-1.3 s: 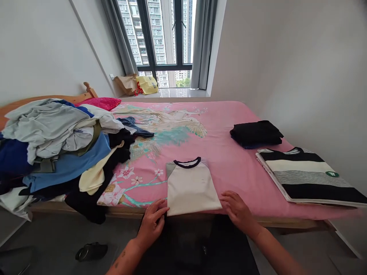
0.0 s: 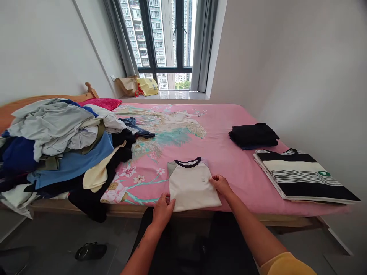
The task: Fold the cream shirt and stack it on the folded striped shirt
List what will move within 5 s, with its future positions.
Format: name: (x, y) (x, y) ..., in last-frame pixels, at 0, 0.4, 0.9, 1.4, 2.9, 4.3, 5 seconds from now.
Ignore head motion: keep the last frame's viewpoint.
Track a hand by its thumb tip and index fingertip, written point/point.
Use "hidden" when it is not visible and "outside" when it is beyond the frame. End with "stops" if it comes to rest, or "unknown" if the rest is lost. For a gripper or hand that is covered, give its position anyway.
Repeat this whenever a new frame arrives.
left hand: (173, 199)/(171, 197) (175, 189)/(172, 191) (175, 182)/(171, 184) (173, 169)/(170, 173) (181, 166)/(173, 161) (180, 209)/(182, 192) (168, 209)/(177, 198)
right hand: (210, 179)/(210, 180) (208, 177)/(209, 179) (206, 173)/(208, 176) (204, 164)/(205, 168) (195, 165)/(202, 159) (209, 198)/(209, 185) (219, 206)/(211, 194)

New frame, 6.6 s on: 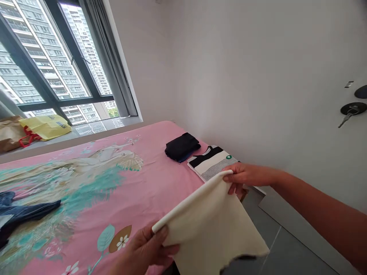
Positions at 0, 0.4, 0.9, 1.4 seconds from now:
cream shirt with dark collar: (211, 228) (206, 147) (216, 157) (220, 161)
left hand: (172, 208)/(176, 213) (208, 166)/(211, 160) (213, 174)/(218, 167) (218, 180)/(224, 174)
right hand: (223, 179)/(222, 184) (230, 143)/(226, 143) (239, 153)/(233, 151) (247, 160)/(239, 158)

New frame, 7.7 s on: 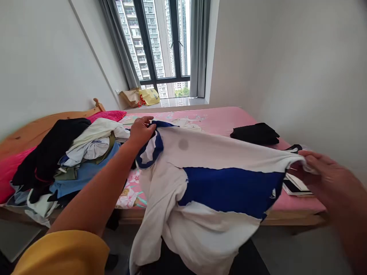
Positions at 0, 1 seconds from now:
white and blue long-sleeved shirt: (201, 191) (206, 181)
left hand: (156, 125)/(152, 118) (227, 93)/(226, 91)
right hand: (306, 158)/(296, 155) (253, 212)/(251, 209)

